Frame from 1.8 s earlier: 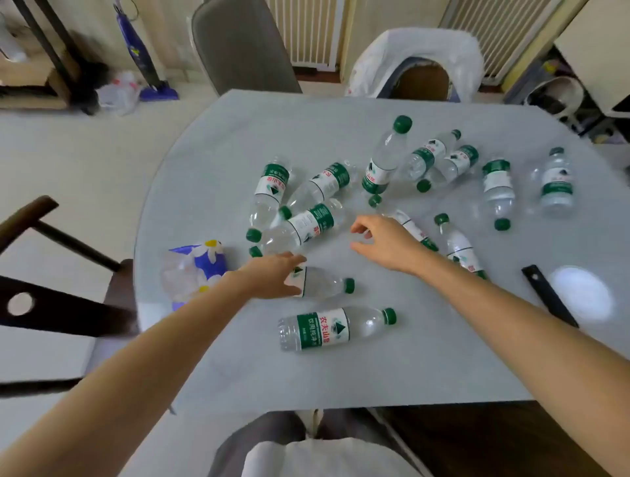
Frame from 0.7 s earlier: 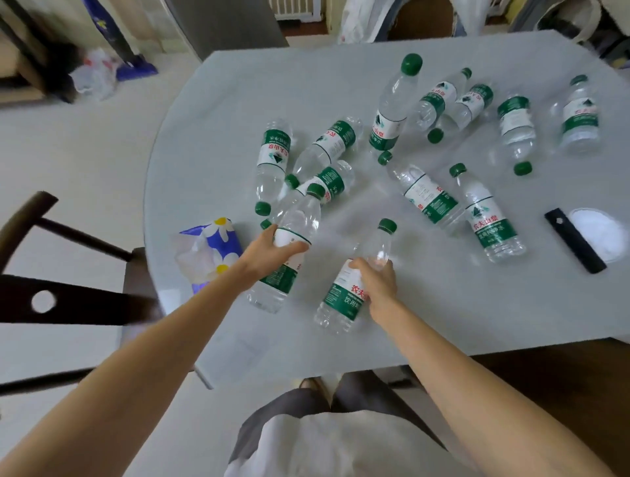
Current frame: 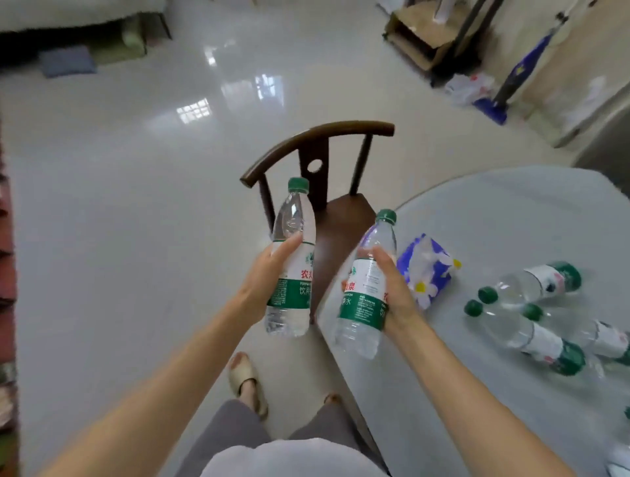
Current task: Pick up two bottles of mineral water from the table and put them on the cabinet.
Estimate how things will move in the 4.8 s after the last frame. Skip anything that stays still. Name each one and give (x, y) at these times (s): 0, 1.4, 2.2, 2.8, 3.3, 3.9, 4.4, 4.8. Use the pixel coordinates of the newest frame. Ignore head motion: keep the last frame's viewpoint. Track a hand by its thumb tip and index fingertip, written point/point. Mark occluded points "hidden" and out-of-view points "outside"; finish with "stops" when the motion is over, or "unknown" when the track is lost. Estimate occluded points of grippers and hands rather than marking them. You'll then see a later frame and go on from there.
green-capped mineral water bottle: (293, 262) outside outside outside outside outside outside outside
green-capped mineral water bottle: (367, 285) outside outside outside outside outside outside outside
left hand: (303, 240)/(308, 256) outside outside outside outside outside outside outside
right hand: (366, 252)/(356, 258) outside outside outside outside outside outside outside

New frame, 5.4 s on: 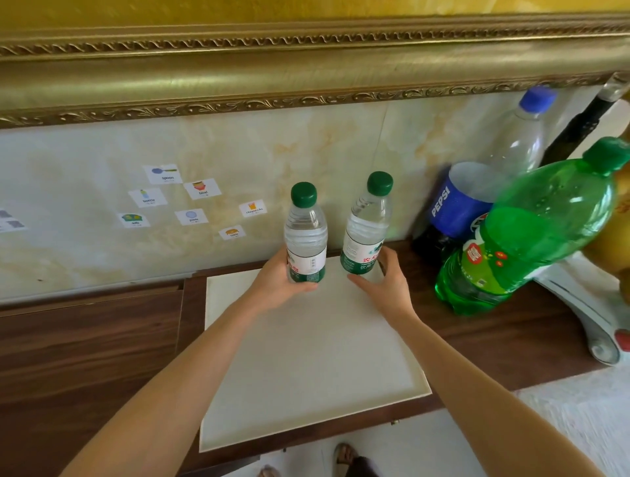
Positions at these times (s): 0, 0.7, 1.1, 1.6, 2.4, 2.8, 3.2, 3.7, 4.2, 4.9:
green-capped mineral water bottle: (306, 239) (325, 234) (324, 234) (322, 234) hidden hidden hidden hidden hidden hidden
left hand: (317, 286)/(310, 252) (337, 283)/(325, 245) (338, 283)/(324, 244) (334, 282)/(317, 244) outside unknown
right hand: (349, 276)/(374, 248) (350, 281)/(370, 256) (350, 281)/(369, 256) (353, 282)/(371, 253) outside unknown

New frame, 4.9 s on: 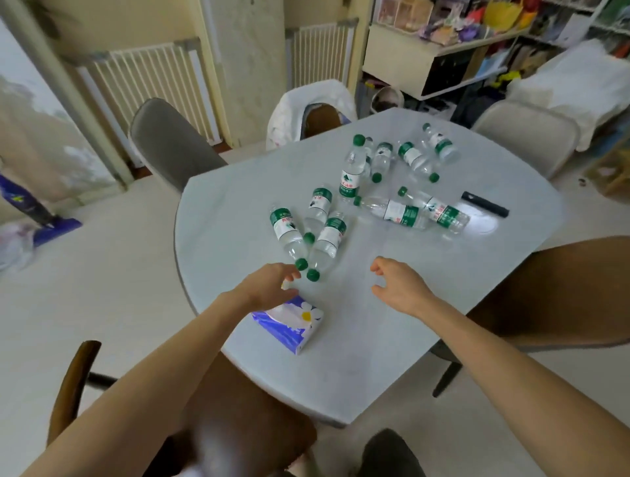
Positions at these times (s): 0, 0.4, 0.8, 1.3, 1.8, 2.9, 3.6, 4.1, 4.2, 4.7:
green-capped mineral water bottle: (287, 234) (287, 234) (289, 234) (285, 253) (271, 239) hidden hidden hidden hidden hidden
green-capped mineral water bottle: (328, 243) (326, 245) (340, 263) (344, 270) (330, 223) hidden hidden hidden hidden hidden
left hand: (296, 290)/(298, 277) (298, 255)/(294, 236) (286, 228)/(297, 217) (285, 255)/(283, 239) (283, 226)/(277, 229) unknown
right hand: (375, 286)/(374, 269) (350, 235)/(332, 219) (357, 252)/(335, 243) (361, 264)/(342, 252) (343, 239)/(333, 223) unknown

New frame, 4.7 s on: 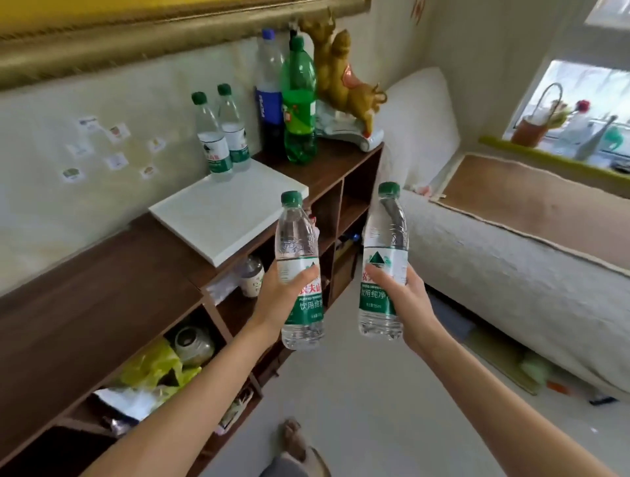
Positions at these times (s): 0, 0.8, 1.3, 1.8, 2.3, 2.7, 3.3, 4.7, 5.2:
green-capped mineral water bottle: (298, 273) (198, 164) (186, 169) (181, 175) (165, 177) (162, 177) (162, 176) (172, 160) (167, 158)
green-capped mineral water bottle: (384, 264) (243, 132) (210, 146) (204, 155) (199, 148) (198, 147) (191, 144) stops
left hand: (318, 269)/(311, 257) (215, 176)/(193, 164) (211, 185)/(179, 175) (208, 191)/(173, 179) (193, 193)/(161, 184) (191, 192)/(159, 183) (191, 193)/(159, 180) (197, 189)/(170, 173) (193, 187)/(164, 174)
right hand: (368, 267)/(372, 255) (237, 161)/(239, 142) (209, 181)/(205, 153) (211, 191)/(221, 181) (205, 184)/(221, 178) (232, 190)/(215, 189) (214, 184)/(197, 184) (234, 207)/(229, 190) (234, 207)/(229, 190)

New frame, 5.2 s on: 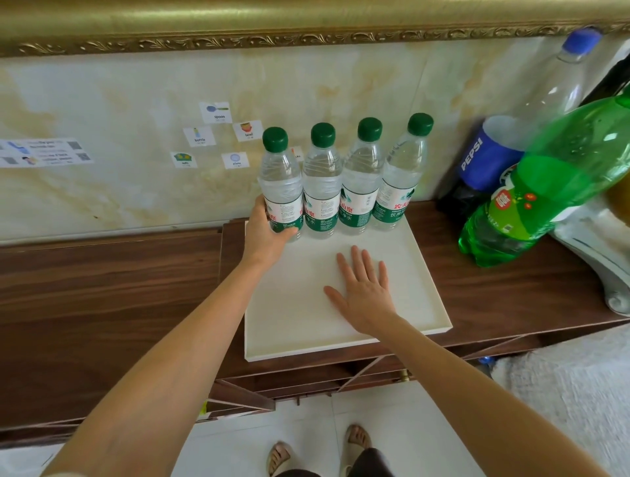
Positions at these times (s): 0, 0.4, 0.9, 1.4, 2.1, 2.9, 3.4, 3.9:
left hand: (297, 230)/(276, 197) (296, 230)/(274, 199) (225, 319)/(219, 306) outside unknown
right hand: (327, 283)/(340, 250) (327, 284)/(341, 250) (298, 287)/(300, 265) outside unknown

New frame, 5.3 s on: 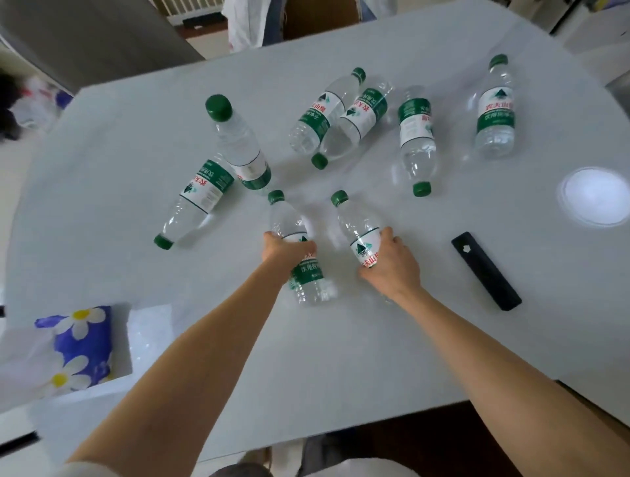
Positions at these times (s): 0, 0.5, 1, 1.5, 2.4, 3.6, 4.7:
green-capped mineral water bottle: (296, 249) (174, 350) outside outside hidden hidden hidden
green-capped mineral water bottle: (364, 241) (262, 304) outside outside hidden hidden hidden
left hand: (316, 247)/(285, 238) (176, 339)/(207, 331) outside outside unknown
right hand: (363, 268)/(381, 239) (244, 316)/(251, 300) outside outside unknown

